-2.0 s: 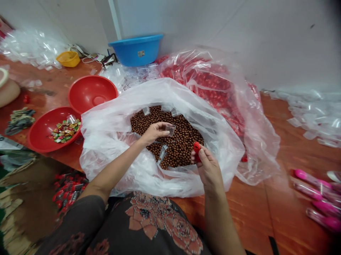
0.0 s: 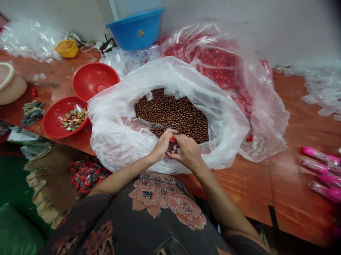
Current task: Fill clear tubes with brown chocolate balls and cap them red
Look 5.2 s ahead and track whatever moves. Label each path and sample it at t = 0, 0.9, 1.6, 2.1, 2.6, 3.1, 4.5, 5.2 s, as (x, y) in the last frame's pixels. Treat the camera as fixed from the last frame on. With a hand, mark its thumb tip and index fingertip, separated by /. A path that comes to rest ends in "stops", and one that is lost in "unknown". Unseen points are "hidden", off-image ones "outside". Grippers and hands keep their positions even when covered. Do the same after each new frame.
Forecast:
clear plastic tube: (149, 96) (149, 96) (149, 96) (149, 96) (149, 94) (161, 108) (175, 128) (176, 133)
red cap: hidden hidden hidden hidden (256, 129) (255, 139) (188, 120) (190, 127)

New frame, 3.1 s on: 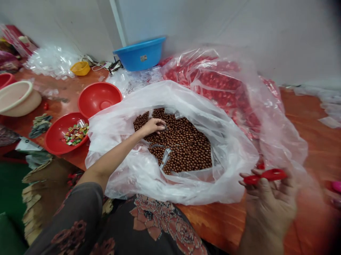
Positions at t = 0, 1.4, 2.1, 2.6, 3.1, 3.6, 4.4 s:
clear plastic tube: (161, 127) (172, 153) (173, 160) (170, 165) (171, 172) (168, 172) (149, 180)
red cap: (265, 176) (187, 146) (187, 155) (175, 154) (173, 163) (177, 163) (150, 171)
left hand: (165, 128)/(166, 125) (172, 159)/(174, 148) (174, 164)/(177, 153) (173, 166)/(176, 154) (170, 153)/(181, 158) (168, 156)/(178, 156) (145, 160)/(151, 157)
right hand: (257, 175)/(285, 168) (188, 151)/(188, 140) (187, 159)/(183, 148) (170, 171)/(174, 156) (166, 174)/(175, 158) (182, 168)/(182, 160) (151, 186)/(154, 162)

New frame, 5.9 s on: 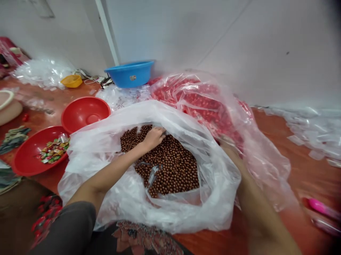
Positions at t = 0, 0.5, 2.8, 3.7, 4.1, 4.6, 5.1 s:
clear plastic tube: (165, 133) (157, 163) (160, 155) (152, 177) (154, 187) (160, 194) (157, 190)
red cap: hidden hidden (245, 174) (177, 181) (176, 178) (172, 181) (160, 176)
left hand: (165, 136)/(167, 133) (151, 167)/(151, 163) (160, 158)/(161, 152) (151, 189)/(154, 174) (152, 192)/(157, 180) (159, 199)/(164, 188) (158, 194)/(162, 184)

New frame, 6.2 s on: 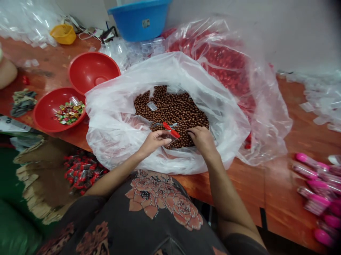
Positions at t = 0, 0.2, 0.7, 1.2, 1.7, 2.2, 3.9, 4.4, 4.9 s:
clear plastic tube: (168, 138) (169, 139) (169, 141) (167, 145) (169, 148) (168, 149) hidden hidden hidden
red cap: (172, 130) (172, 132) (171, 133) (170, 136) (169, 136) (167, 138) hidden hidden hidden
left hand: (172, 140)/(171, 134) (173, 142)/(172, 136) (173, 143)/(173, 136) (167, 128)/(177, 139) (173, 135)/(178, 141) (159, 127)/(179, 142) unknown
right hand: (189, 131)/(187, 131) (188, 133)/(187, 132) (174, 146)/(173, 133) (167, 151)/(173, 132) (164, 154)/(172, 130) (165, 154)/(170, 139) unknown

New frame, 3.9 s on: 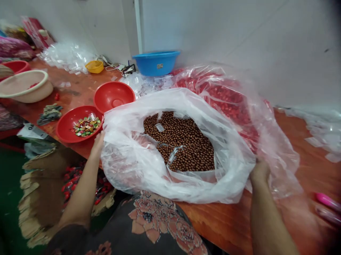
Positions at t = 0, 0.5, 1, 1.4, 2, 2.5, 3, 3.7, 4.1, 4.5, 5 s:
clear plastic tube: (160, 127) (160, 127) (162, 126) (161, 125) (182, 135) (184, 135) (180, 147) (179, 161) stops
red cap: hidden hidden (259, 162) (278, 178) (237, 179) (210, 161) (197, 156) (187, 152) (192, 153) (190, 155) (195, 160)

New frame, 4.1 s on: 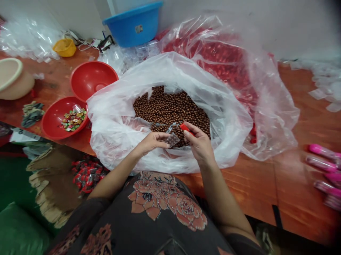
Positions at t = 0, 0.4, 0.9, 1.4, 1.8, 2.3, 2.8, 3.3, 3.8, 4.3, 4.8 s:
clear plastic tube: (172, 140) (172, 139) (172, 140) (173, 140) (173, 141) (173, 142) (172, 146) (170, 149) (169, 148) (169, 147) (129, 140)
red cap: (185, 127) (182, 130) (188, 134) (186, 132) (190, 130) (181, 138) (177, 141) (170, 141) (175, 139) (171, 140) (117, 136)
left hand: (171, 148)/(174, 137) (170, 146)/(173, 136) (172, 145)/(173, 135) (172, 147)/(174, 136) (171, 147)/(173, 137) (172, 147)/(173, 137) (170, 131)/(179, 136) (171, 136)/(179, 137) (167, 128)/(183, 138) (171, 132)/(173, 143) (110, 133)/(122, 131)
right hand: (183, 131)/(184, 122) (184, 132)/(182, 126) (187, 136)/(189, 126) (187, 136)/(186, 129) (191, 136)/(190, 129) (179, 142)/(176, 133) (169, 154)/(175, 136) (165, 155)/(172, 142) (181, 139)/(180, 130) (166, 153)/(170, 135) (154, 160)/(152, 140)

